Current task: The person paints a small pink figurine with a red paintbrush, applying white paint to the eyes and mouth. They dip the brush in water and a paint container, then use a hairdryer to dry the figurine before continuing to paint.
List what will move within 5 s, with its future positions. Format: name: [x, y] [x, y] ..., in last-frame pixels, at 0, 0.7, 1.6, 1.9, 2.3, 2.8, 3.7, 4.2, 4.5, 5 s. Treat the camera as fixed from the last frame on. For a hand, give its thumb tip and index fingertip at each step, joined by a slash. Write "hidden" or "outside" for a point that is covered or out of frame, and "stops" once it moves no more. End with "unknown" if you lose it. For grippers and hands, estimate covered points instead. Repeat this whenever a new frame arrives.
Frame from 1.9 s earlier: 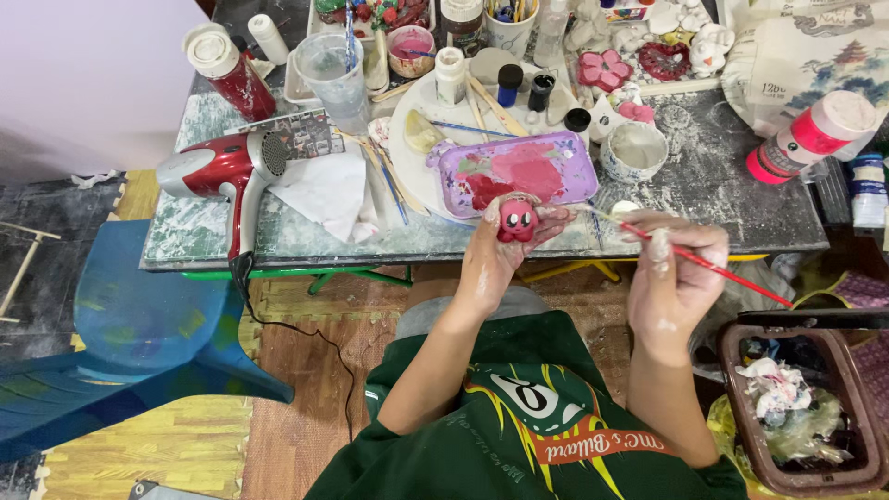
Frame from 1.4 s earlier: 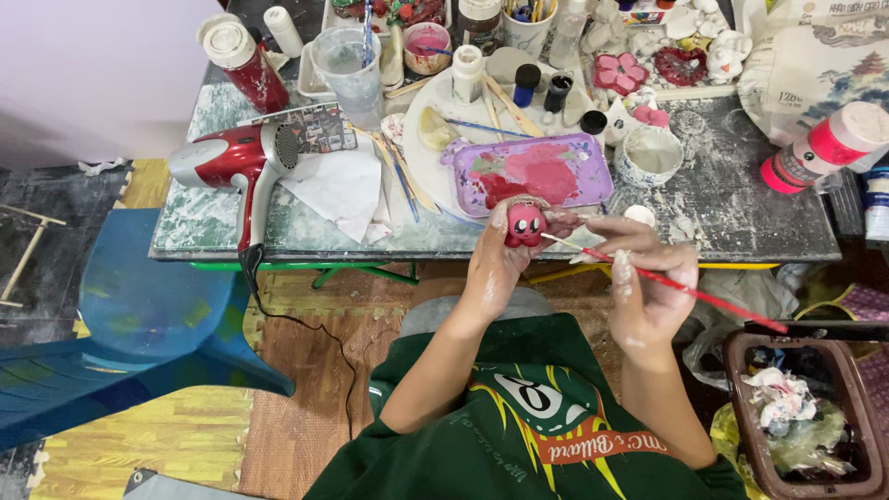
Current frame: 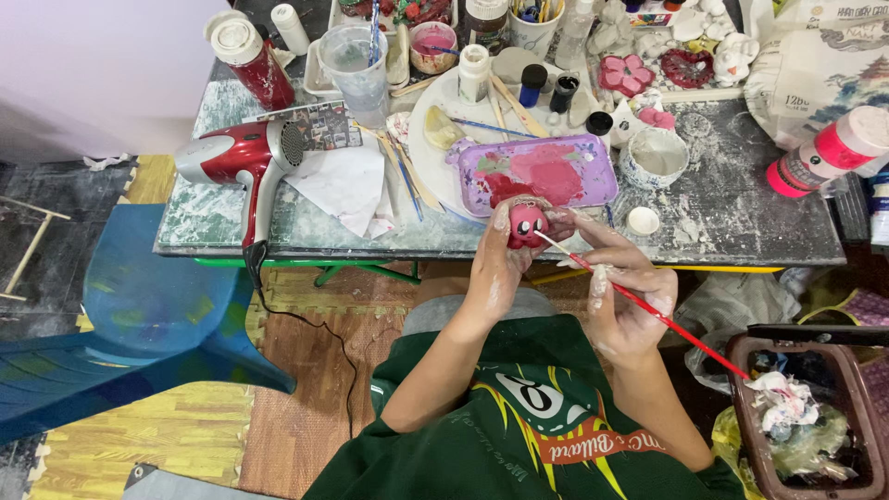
red paintbrush: [642, 303] [640, 303] [643, 301] [625, 302] [622, 304] [625, 305] [631, 298] [647, 306] [658, 291] [650, 291]
left hand: [499, 214]/[536, 203] [498, 213]/[536, 202] [497, 210]/[538, 192] [497, 210]/[538, 193] [499, 211]/[536, 192] [497, 212]/[534, 191] [501, 216]/[535, 197] [500, 218]/[535, 199] [500, 213]/[551, 207] [501, 215]/[561, 210]
right hand: [595, 273]/[619, 273] [594, 272]/[615, 272] [603, 273]/[629, 273] [579, 273]/[591, 271] [577, 273]/[601, 275] [580, 275]/[597, 271] [586, 267]/[607, 267] [602, 270]/[625, 271] [619, 261]/[641, 262] [603, 260]/[626, 260]

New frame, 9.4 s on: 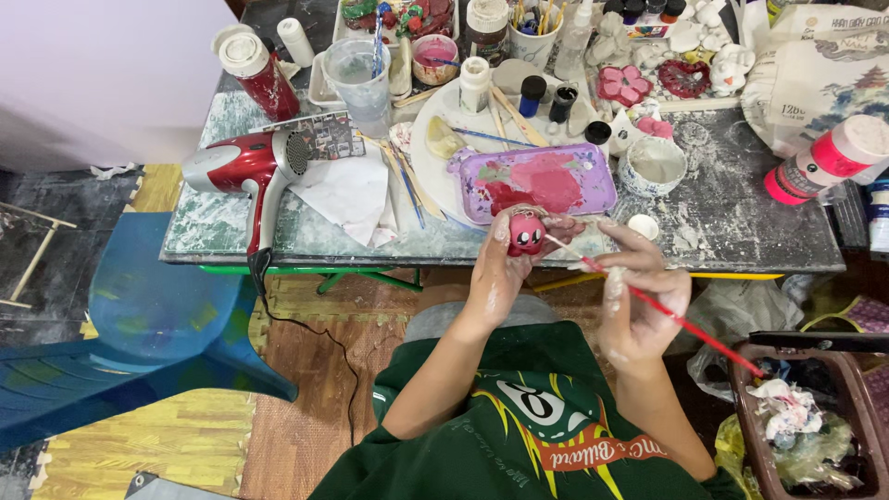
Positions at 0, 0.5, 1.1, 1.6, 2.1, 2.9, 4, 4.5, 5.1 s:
red paintbrush: [653, 303] [622, 320] [621, 319] [619, 316] [621, 315] [624, 314] [624, 312] [623, 314] [641, 299]
left hand: [500, 221]/[544, 212] [502, 236]/[528, 207] [501, 236]/[527, 205] [500, 237]/[526, 205] [505, 234]/[523, 207] [499, 235]/[525, 206] [504, 229]/[525, 207] [501, 229]/[523, 206] [492, 218]/[542, 215]
right hand: [608, 272]/[633, 274] [581, 282]/[599, 282] [582, 283]/[594, 283] [581, 281]/[593, 281] [580, 280]/[591, 282] [583, 278]/[597, 280] [582, 278]/[592, 281] [579, 280]/[591, 280] [596, 269]/[617, 271]

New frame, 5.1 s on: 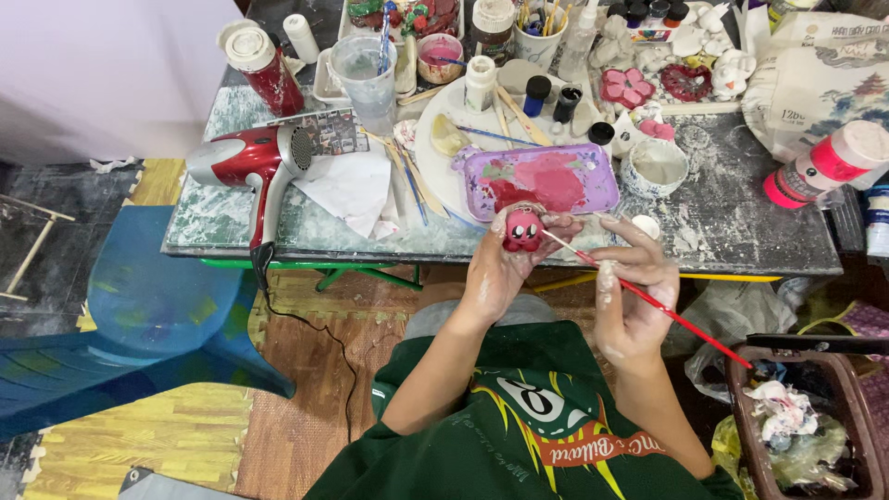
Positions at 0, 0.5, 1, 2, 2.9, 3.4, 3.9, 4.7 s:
red paintbrush: [647, 297] [639, 295] [638, 295] [645, 297] [634, 303] [631, 306] [629, 304] [677, 286]
right hand: [602, 268]/[624, 269] [594, 268]/[614, 267] [595, 269]/[614, 268] [600, 265]/[621, 266] [591, 268]/[605, 270] [585, 269]/[600, 273] [585, 268]/[601, 273] [641, 256]/[660, 265]

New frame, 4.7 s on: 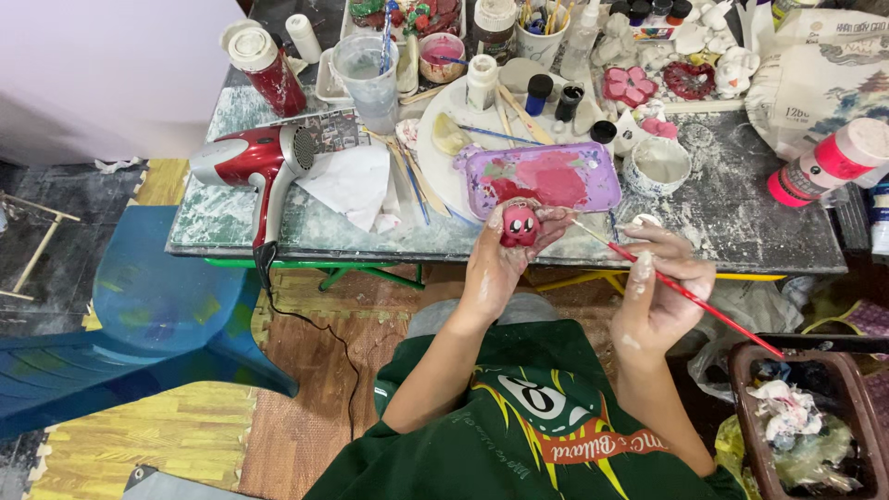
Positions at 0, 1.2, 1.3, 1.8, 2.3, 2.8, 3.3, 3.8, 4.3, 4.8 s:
small pink figurine: [518, 225] [493, 213] [474, 198] [428, 173] [396, 177] [386, 182] [360, 191] [200, 243] [222, 232] [396, 175]
red paintbrush: [676, 286] [694, 266] [688, 234] [641, 117] [535, 93] [473, 133] [459, 130] stops
red and silver hairdryer: [257, 160] [257, 160] [257, 160] [257, 160] [257, 160] [257, 160] [257, 160] [252, 152] [253, 70] [541, 47]
left hand: [495, 208]/[544, 203] [473, 202]/[515, 199] [452, 183]/[491, 178] [407, 168]/[444, 156] [376, 172]/[404, 158] [366, 177]/[394, 164] [337, 192]/[370, 172] [173, 255]/[193, 222] [193, 244]/[217, 212] [374, 172]/[410, 154]
right hand: [641, 256]/[660, 265] [651, 234]/[672, 245] [660, 217]/[681, 226] [661, 127]/[666, 136] [548, 114]/[538, 102] [503, 196]/[495, 161] [460, 183]/[455, 166] [263, 222]/[313, 173] [307, 157]/[324, 131] [525, 172]/[502, 137]

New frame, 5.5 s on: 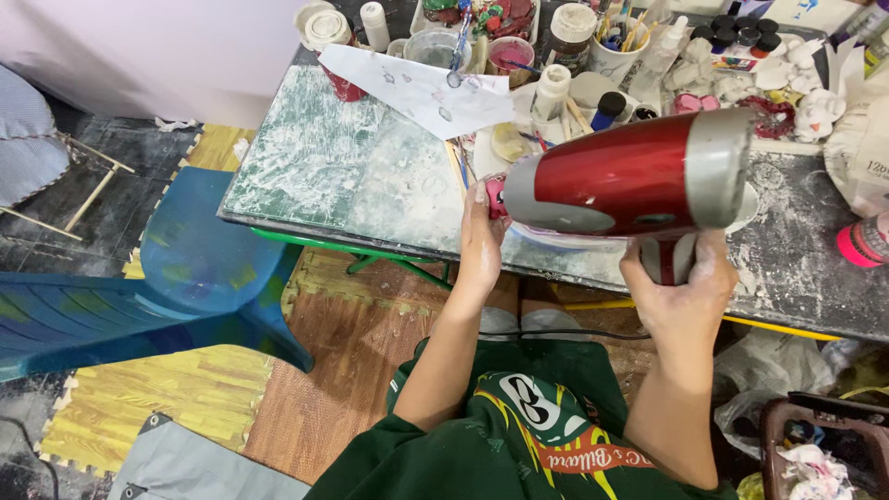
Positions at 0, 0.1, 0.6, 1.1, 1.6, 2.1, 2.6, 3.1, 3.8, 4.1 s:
red and silver hairdryer: [632, 181] [626, 181] [614, 189] [613, 189] [622, 181] [625, 178] [632, 177] [620, 187] [610, 198] [631, 182]
right hand: [629, 243]/[672, 223] [628, 244]/[663, 231] [624, 243]/[658, 236] [625, 241]/[661, 242] [626, 246]/[663, 228] [624, 243]/[663, 242] [633, 244]/[665, 227] [629, 242]/[668, 256] [624, 252]/[657, 235] [633, 244]/[668, 242]

